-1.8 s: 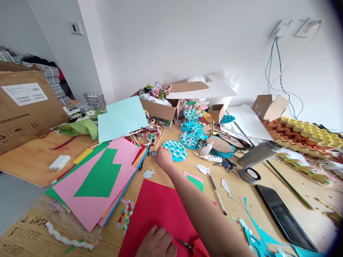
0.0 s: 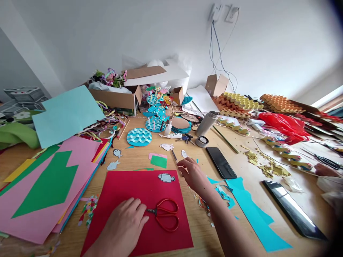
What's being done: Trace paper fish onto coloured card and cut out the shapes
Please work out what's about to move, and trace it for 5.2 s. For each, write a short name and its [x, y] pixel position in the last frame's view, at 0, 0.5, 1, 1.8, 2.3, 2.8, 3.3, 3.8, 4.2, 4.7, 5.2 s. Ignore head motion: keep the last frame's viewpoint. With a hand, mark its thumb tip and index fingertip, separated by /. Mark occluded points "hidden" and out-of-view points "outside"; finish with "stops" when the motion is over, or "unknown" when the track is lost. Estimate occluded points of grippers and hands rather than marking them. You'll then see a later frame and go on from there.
red-handled scissors: [162, 213] [162, 213] [162, 213] [162, 213] [162, 213] [162, 213] [166, 222] [203, 169] [201, 160] [197, 152] [197, 152]
left hand: [142, 213]/[146, 214] [171, 188]/[168, 179] [169, 188]/[169, 177] [171, 186]/[169, 176] [171, 187]/[169, 176] [161, 186]/[169, 177] [160, 186]/[168, 177] [160, 185]/[169, 177] [161, 186]/[169, 177] stops
right hand: [179, 168]/[176, 168] [181, 179]/[174, 181] [183, 180]/[176, 183] [181, 181]/[175, 181] [182, 181]/[175, 180] [182, 176]/[179, 175] [173, 214]/[172, 213] [207, 175]/[209, 178] [202, 161]/[205, 165] [176, 177]/[176, 173] [177, 175]/[175, 177]

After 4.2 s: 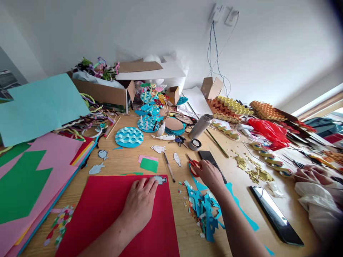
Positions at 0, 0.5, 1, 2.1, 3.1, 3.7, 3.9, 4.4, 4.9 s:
clear pen with black tip: [169, 166] [169, 166] [169, 166] [169, 166] [169, 167] [185, 165] [191, 168] [192, 170] [191, 171]
left hand: [150, 193]/[159, 182] [152, 194]/[160, 182] [152, 194]/[159, 182] [156, 193]/[159, 182] [157, 195]/[159, 183] stops
right hand: [194, 166]/[197, 170] [167, 182]/[166, 179] [167, 180]/[166, 183] [173, 172]/[173, 163] [176, 174]/[173, 160] [182, 168]/[183, 162] [186, 166]/[188, 166] [187, 166]/[189, 168] [186, 166]/[185, 170]

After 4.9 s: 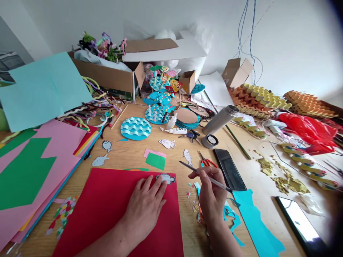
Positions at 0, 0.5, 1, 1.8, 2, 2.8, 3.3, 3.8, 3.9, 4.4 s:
clear pen with black tip: [206, 176] [183, 179] [182, 180] [194, 177] [193, 168] [173, 166] [170, 168] [172, 165] [173, 165] [175, 164]
right hand: [200, 170]/[199, 174] [180, 180]/[175, 184] [182, 183]/[176, 187] [191, 173]/[181, 166] [187, 163]/[183, 167] [162, 167]/[164, 174] [160, 168]/[162, 174] [162, 166]/[164, 173] [162, 166]/[164, 173] [165, 165]/[167, 171]

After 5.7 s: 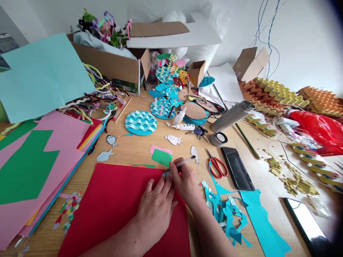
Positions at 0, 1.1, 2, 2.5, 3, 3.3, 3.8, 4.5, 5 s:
clear pen with black tip: [182, 163] [182, 163] [183, 162] [184, 161] [186, 161] [187, 161] [187, 161] [191, 166] [192, 165]
right hand: [171, 163]/[172, 170] [173, 163]/[174, 169] [174, 163]/[175, 169] [175, 161]/[177, 168] [177, 162]/[179, 168] [179, 161]/[181, 168] [179, 162]/[180, 167] [182, 164]/[183, 170] [183, 163]/[184, 170]

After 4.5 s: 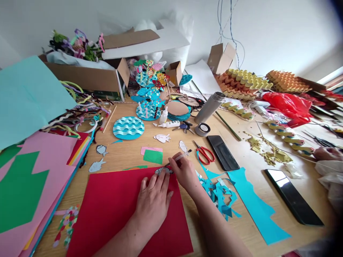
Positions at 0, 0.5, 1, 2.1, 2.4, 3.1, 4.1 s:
clear pen with black tip: [178, 158] [180, 157] [180, 157] [181, 158] [181, 158] [181, 158] [187, 164]
right hand: [170, 158]/[172, 164] [171, 158]/[173, 164] [173, 158]/[175, 164] [173, 158]/[176, 164] [173, 158]/[176, 165] [174, 159]/[176, 164] [176, 163]/[176, 168]

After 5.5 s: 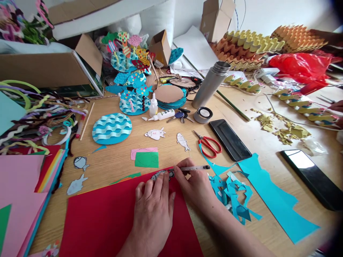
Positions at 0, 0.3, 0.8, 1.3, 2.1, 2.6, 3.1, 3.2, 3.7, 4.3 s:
right hand: [175, 167]/[176, 173] [176, 168]/[178, 175] [174, 167]/[177, 173] [175, 167]/[177, 172] [178, 164]/[180, 171] [178, 164]/[181, 170] stops

